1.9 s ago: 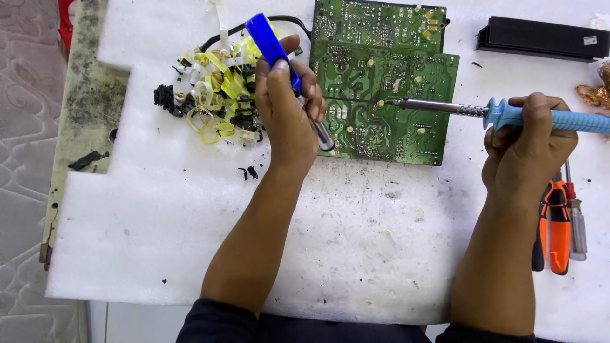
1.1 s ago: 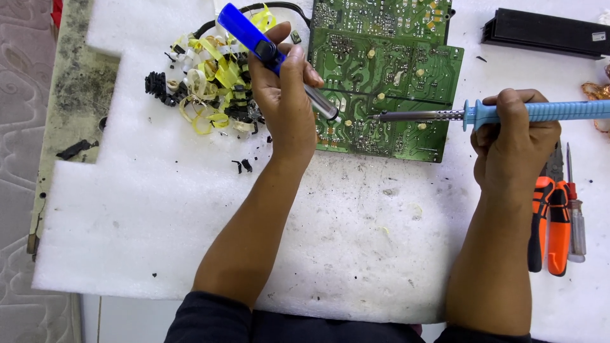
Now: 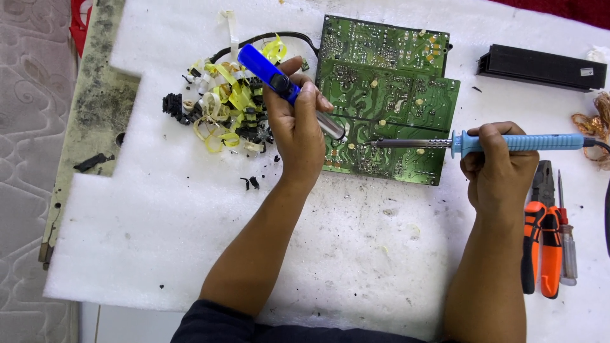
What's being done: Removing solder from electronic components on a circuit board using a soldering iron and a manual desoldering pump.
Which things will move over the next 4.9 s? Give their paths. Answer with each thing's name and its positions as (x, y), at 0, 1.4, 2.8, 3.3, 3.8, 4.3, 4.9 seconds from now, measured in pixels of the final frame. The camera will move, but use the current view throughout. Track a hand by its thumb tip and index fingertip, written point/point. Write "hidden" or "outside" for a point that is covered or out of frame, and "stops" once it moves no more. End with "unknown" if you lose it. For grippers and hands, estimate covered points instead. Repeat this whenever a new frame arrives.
blue and silver desoldering pump: (294, 94) (311, 98) (320, 105) (323, 106) stops
light blue soldering iron: (474, 144) (462, 166) (455, 176) (454, 177) (454, 178) (457, 177) (459, 177)
left hand: (308, 87)/(299, 65) (326, 92)/(315, 66) (336, 99)/(325, 71) (342, 103)/(329, 72) (341, 103)/(329, 74) (343, 103)/(330, 73) (347, 105)/(333, 76)
right hand: (486, 125)/(476, 138) (464, 161)/(466, 160) (449, 178)/(455, 175) (449, 179)/(454, 177) (448, 180)/(454, 178) (452, 179)/(455, 175) (452, 179)/(457, 173)

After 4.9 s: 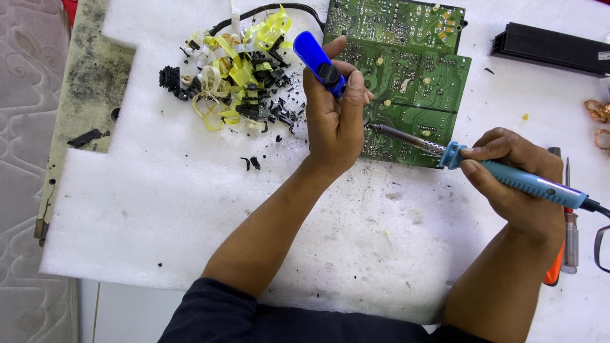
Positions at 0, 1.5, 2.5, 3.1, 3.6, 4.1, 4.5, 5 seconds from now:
blue and silver desoldering pump: (334, 82) (285, 74) (328, 60) (339, 80) (349, 71) (391, 27) (404, 22) (316, 35)
light blue soldering iron: (468, 160) (499, 127) (512, 134) (503, 134) (533, 131) outside outside outside
green circuit board with white pegs: (392, 103) (392, 103) (392, 103) (392, 103) (392, 103) (388, 102) (395, 107) (419, 64)
left hand: (356, 79)/(343, 47) (271, 46)/(280, 18) (352, 67)/(311, 19) (370, 82)/(354, 42) (368, 69)/(359, 53) (397, 41)/(407, 36) (420, 69)/(408, 37) (364, 20)/(338, 36)
right hand: (461, 163)/(466, 156) (522, 113)/(516, 124) (560, 106)/(518, 127) (543, 103)/(508, 126) (588, 109)/(541, 125) outside outside outside

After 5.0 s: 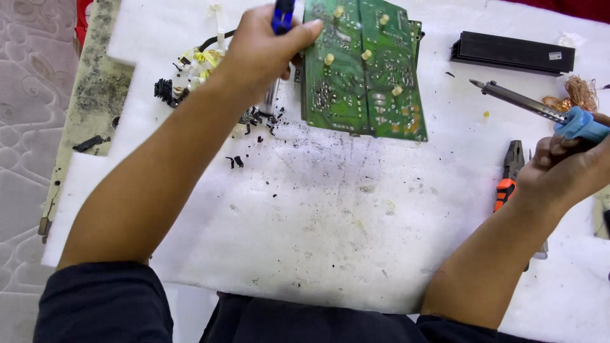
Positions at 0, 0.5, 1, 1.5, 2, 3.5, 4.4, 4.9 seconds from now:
blue and silver desoldering pump: (278, 43) (283, 117) (297, 58) (331, 47) (270, 87) (321, 49) (330, 51) (329, 49)
light blue soldering iron: (579, 125) (529, 117) (492, 115) (489, 114) (485, 114) (455, 116) (452, 116) (433, 128)
green circuit board with white pegs: (363, 62) (352, 114) (352, 116) (352, 116) (337, 126) (329, 126) stops
left hand: (317, 29)/(296, 43) (308, 117)/(304, 120) (339, 47)/(326, 42) (346, 48)/(340, 43) (292, 94)/(269, 100) (341, 49)/(337, 22) (348, 54)/(343, 24) (347, 52)/(341, 23)
right hand: (603, 125)/(590, 126) (578, 100)/(537, 111) (522, 94)/(492, 111) (517, 93)/(491, 110) (516, 93)/(489, 110) (455, 101)/(460, 113) (452, 100)/(457, 113) (426, 114)/(434, 120)

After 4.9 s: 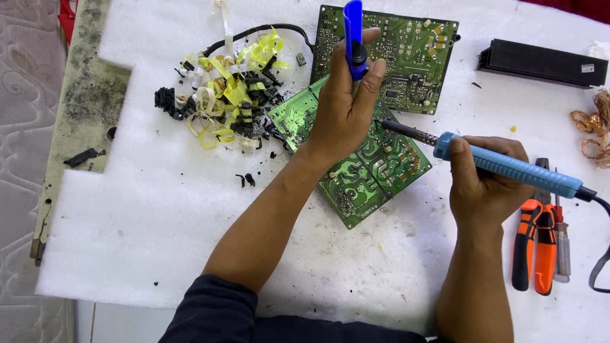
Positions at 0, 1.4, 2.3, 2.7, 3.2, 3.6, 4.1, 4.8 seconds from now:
blue and silver desoldering pump: (357, 65) (350, 65) (354, 68) (350, 67) (353, 67) (353, 68) (380, 78) (289, 56)
light blue soldering iron: (467, 152) (453, 166) (455, 161) (436, 174) (433, 175) (451, 166) (538, 146) (489, 144)
left hand: (378, 69)/(374, 36) (370, 67)/(364, 35) (373, 70)/(368, 38) (372, 70)/(367, 39) (372, 71)/(367, 38) (374, 70)/(369, 39) (399, 90)/(403, 74) (270, 35)/(309, 72)
right hand: (459, 137)/(467, 143) (442, 148)/(454, 155) (449, 141)/(466, 158) (423, 157)/(445, 164) (419, 158)/(443, 166) (443, 153)/(460, 160) (555, 130)/(554, 156) (489, 130)/(491, 138)

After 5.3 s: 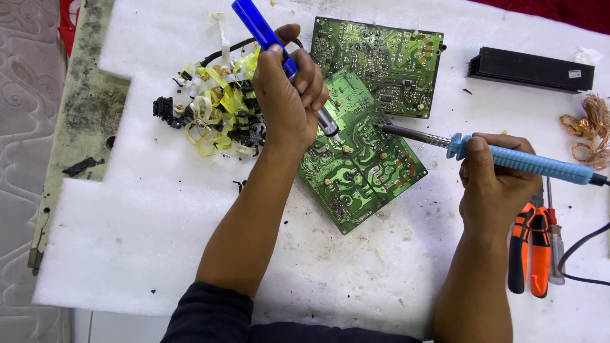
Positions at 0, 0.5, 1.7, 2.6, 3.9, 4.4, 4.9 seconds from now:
blue and silver desoldering pump: (288, 67) (287, 69) (299, 70) (316, 70) (328, 74) (348, 78) (293, 67)
light blue soldering iron: (476, 150) (472, 150) (453, 160) (440, 166) (436, 171) (483, 156) (464, 155)
left hand: (280, 47)/(298, 35) (274, 51)/(305, 54) (293, 58)/(322, 63) (332, 69)/(336, 51) (344, 74)/(348, 54) (372, 83)/(375, 61) (283, 47)/(300, 29)
right hand: (476, 136)/(479, 145) (474, 136)/(477, 143) (448, 149)/(455, 148) (431, 158)/(440, 151) (427, 167)/(437, 162) (487, 144)/(486, 148) (467, 143)/(466, 145)

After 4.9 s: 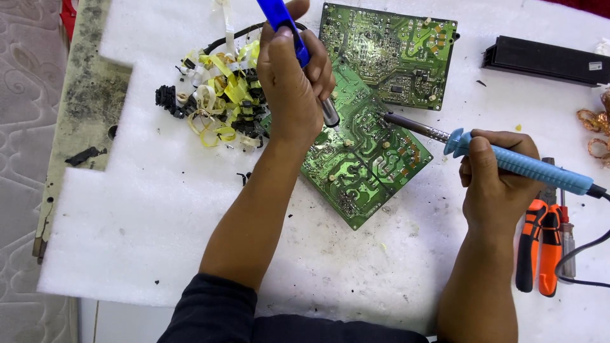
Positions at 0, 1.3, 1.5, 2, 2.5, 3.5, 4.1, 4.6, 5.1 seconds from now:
blue and silver desoldering pump: (300, 55) (303, 51) (309, 52) (330, 63) (332, 64) (313, 61) (302, 63) (319, 97) (281, 175)
light blue soldering iron: (477, 150) (469, 150) (464, 153) (456, 163) (450, 169) (511, 147) (496, 144) (529, 135) (526, 134)
left hand: (291, 34)/(309, 14) (321, 37)/(320, 24) (326, 39)/(327, 25) (347, 58)/(348, 38) (351, 59)/(350, 38) (273, 45)/(339, 69) (288, 26)/(306, 42) (357, 101)/(334, 90) (324, 169)/(292, 176)
right hand: (480, 137)/(480, 139) (472, 138)/(471, 139) (465, 145)/(467, 143) (450, 159)/(458, 153) (440, 170)/(449, 162) (517, 138)/(516, 139) (506, 134)/(501, 135) (553, 124)/(531, 126) (548, 121)/(525, 126)

